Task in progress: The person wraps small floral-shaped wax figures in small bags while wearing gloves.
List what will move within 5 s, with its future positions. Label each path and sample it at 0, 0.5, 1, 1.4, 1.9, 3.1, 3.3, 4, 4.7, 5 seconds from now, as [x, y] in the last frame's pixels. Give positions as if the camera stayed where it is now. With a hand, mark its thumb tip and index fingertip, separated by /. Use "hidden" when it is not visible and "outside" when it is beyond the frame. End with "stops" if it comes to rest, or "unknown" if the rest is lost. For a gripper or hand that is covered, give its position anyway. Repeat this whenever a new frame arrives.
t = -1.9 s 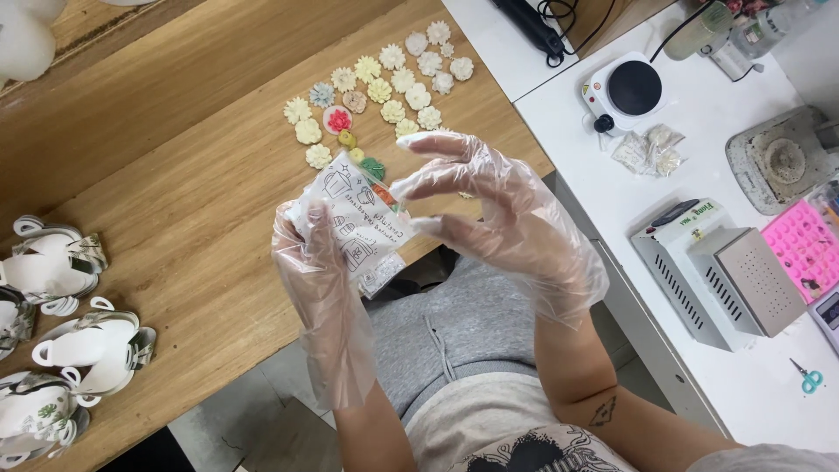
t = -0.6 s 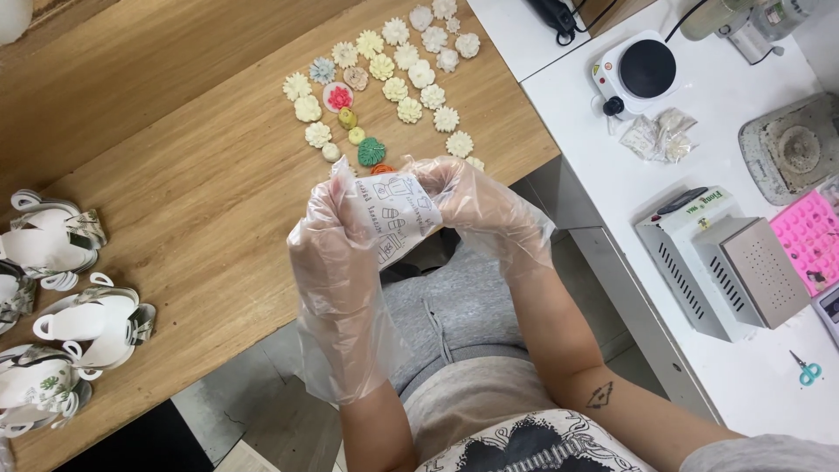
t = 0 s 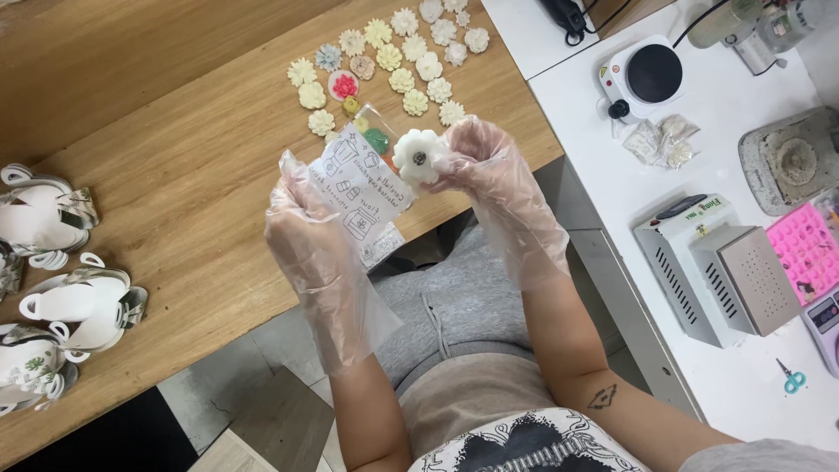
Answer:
small printed bag: [359, 184] [342, 186] [325, 197] [321, 216] [329, 231] [265, 268] [265, 270] [297, 264] [334, 272] [327, 281]
white wax flower: [419, 155] [450, 126] [470, 129] [505, 136] [503, 137] [457, 68] [457, 70] [426, 111] [425, 117] [419, 119]
left hand: [296, 170]/[291, 158] [286, 186]/[299, 197] [273, 186]/[277, 179] [269, 198]/[291, 217] [283, 209]/[305, 233] [216, 251]/[242, 274] [211, 256]/[236, 281] [246, 249]/[249, 257] [305, 256]/[308, 265] [297, 263]/[301, 276]
right hand: [445, 164]/[448, 151] [473, 124]/[478, 120] [485, 128]/[484, 113] [504, 145]/[505, 131] [509, 169]/[546, 127] [445, 83]/[462, 59] [445, 87]/[461, 61] [418, 129]/[426, 97] stops

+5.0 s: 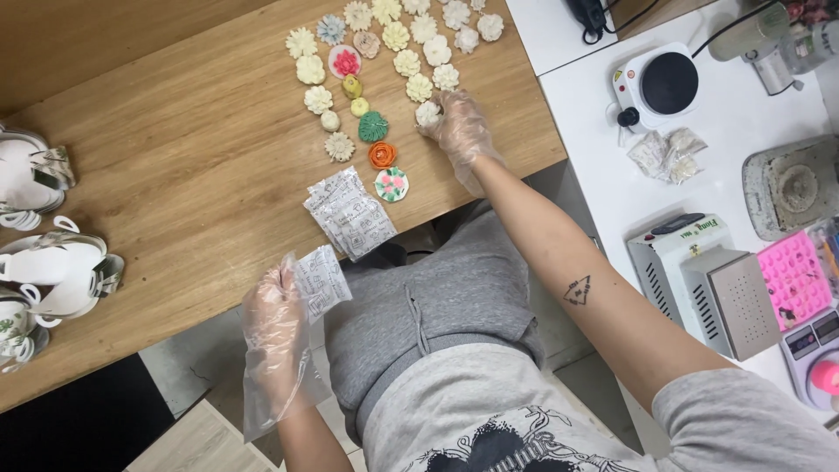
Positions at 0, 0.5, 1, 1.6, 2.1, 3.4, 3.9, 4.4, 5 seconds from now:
small printed bag: [319, 281] [318, 268] [400, 217] [392, 230] [400, 264] [350, 219] [337, 208] hidden hidden
stack of printed bags: [350, 214] [350, 214] [350, 214] [350, 214] [350, 214] [341, 213] [336, 214] [337, 212] [324, 213]
left hand: [289, 261]/[292, 273] [284, 253]/[290, 265] [356, 208]/[357, 209] [357, 207]/[357, 200] [360, 232]/[371, 243] [342, 228]/[310, 218] [325, 220]/[305, 212] [340, 227]/[333, 214] [325, 219]/[318, 211]
right hand: [422, 130]/[435, 97] [481, 113]/[492, 103] [474, 177]/[432, 191] [395, 195]/[405, 207] [403, 229]/[403, 227] [373, 227]/[390, 211] [352, 208]/[362, 199] [343, 226]/[357, 194] [348, 223]/[358, 192]

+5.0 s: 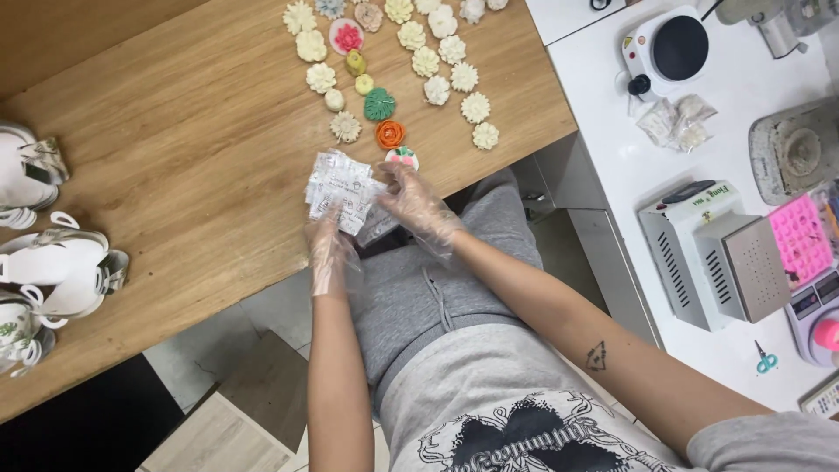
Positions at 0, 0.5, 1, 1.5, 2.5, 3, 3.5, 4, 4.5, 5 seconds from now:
stack of printed bags: [342, 191] [341, 188] [387, 149] [505, 44] [478, 55] [480, 109] [445, 127] [432, 134] [436, 142] [433, 146]
left hand: [342, 199]/[332, 192] [335, 194]/[329, 178] [359, 161]/[342, 137] [428, 79]/[442, 19] [442, 100]/[388, 43] [334, 107]/outside [390, 63]/[379, 8] [379, 72]/[382, 50] [408, 96]/[391, 78] [415, 132]/[396, 88]
right hand: [371, 198]/[378, 167] [401, 205]/[404, 200] [479, 126]/[472, 120] [581, 33]/[576, 1] [533, 105]/[578, 22] [517, 126]/[534, 51] [471, 108]/[456, 61] [452, 115]/[438, 87] [440, 120]/[429, 94] [448, 120]/[442, 79]

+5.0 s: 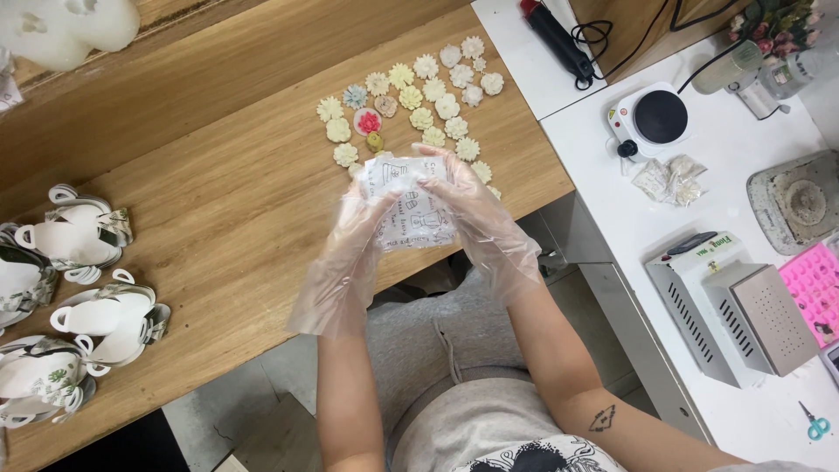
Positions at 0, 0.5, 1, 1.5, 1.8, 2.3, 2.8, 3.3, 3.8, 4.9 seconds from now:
stack of printed bags: [410, 202] [432, 167] [417, 156] [405, 179] [359, 207] [139, 190] [94, 222] [101, 243] [30, 261] outside
left hand: [395, 191]/[383, 158] [363, 181]/[361, 152] [388, 159]/[343, 114] [386, 170]/[373, 139] [324, 205]/[324, 161] [145, 267]/[185, 226] [147, 256]/[144, 241] [123, 278]/[129, 264] [63, 296]/[60, 279] outside
right hand: [419, 180]/[417, 149] [443, 159]/[453, 132] [435, 161]/[461, 126] [418, 179]/[434, 137] [377, 180]/[383, 142] [143, 158]/[167, 138] [93, 200]/[102, 162] [61, 50]/[2, 5] [97, 44]/[76, 32] outside

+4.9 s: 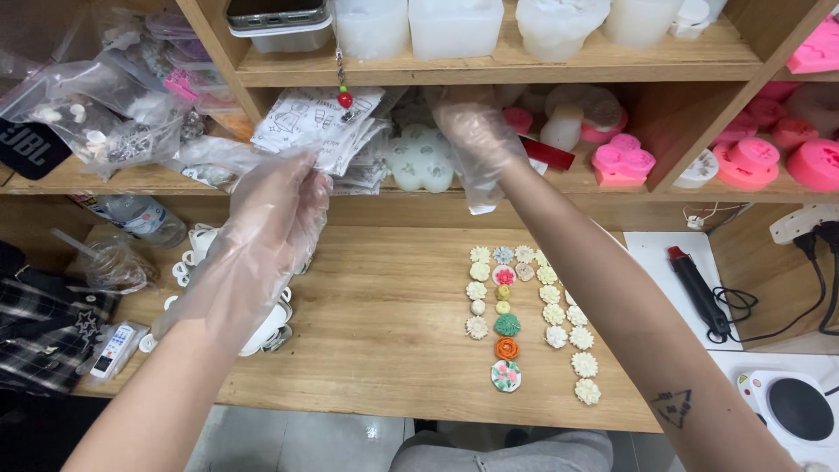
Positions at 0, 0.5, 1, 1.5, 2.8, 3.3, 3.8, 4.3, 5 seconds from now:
stack of printed bags: [319, 127] [324, 183] [338, 120] [346, 120] hidden hidden hidden hidden hidden
printed bag with cream wax flower: [779, 466] [779, 466] [779, 466] [779, 466] [779, 466] [779, 466] [796, 466] [835, 447] [574, 295]
left hand: [312, 150]/[314, 159] [304, 224]/[301, 227] [339, 135]/[352, 143] [354, 141]/[360, 144] [437, 351]/[442, 346] [411, 351]/[412, 349] [476, 392]/[470, 378] [552, 393]/[547, 371] [561, 311]/[545, 277]
right hand: [465, 82]/[464, 65] [435, 68]/[418, 60] [458, 56]/[444, 36] [407, 101]/[396, 80] [682, 359]/[687, 347] outside [784, 469]/outside outside/[829, 420] [596, 337]/[592, 299]

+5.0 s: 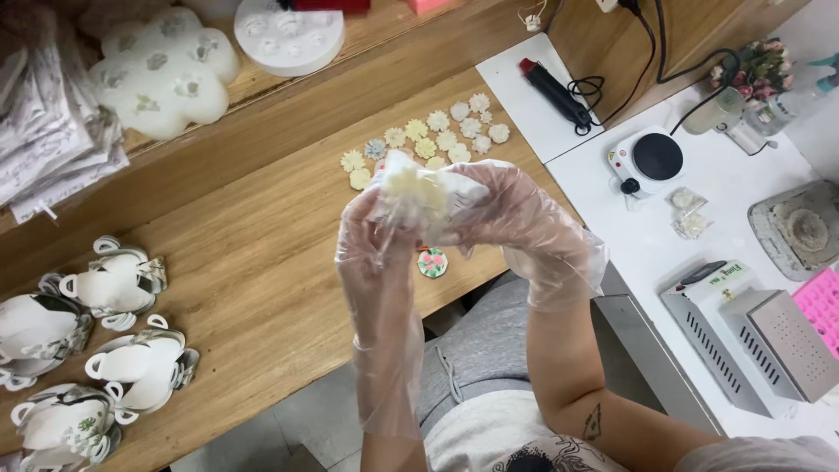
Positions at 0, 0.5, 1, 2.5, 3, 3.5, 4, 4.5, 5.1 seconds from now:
printed bag with cream wax flower: [422, 197] [367, 205] [357, 232] [357, 242] [342, 219] [350, 218] [379, 216] [371, 215] [349, 244]
left hand: [416, 222]/[390, 190] [350, 230]/[358, 213] [316, 241]/[342, 207] [361, 249]/[300, 207] [377, 246]/[347, 215] [389, 241]/[374, 211] [396, 248]/[376, 219] [393, 245]/[364, 218] [359, 238]/[360, 232]
right hand: [461, 229]/[443, 190] [429, 201]/[428, 194] [412, 227]/[411, 214] [424, 217]/[419, 182] [377, 251]/[393, 202] [390, 240]/[405, 210] [420, 203]/[436, 182] [396, 210]/[403, 197] [417, 219]/[417, 221]

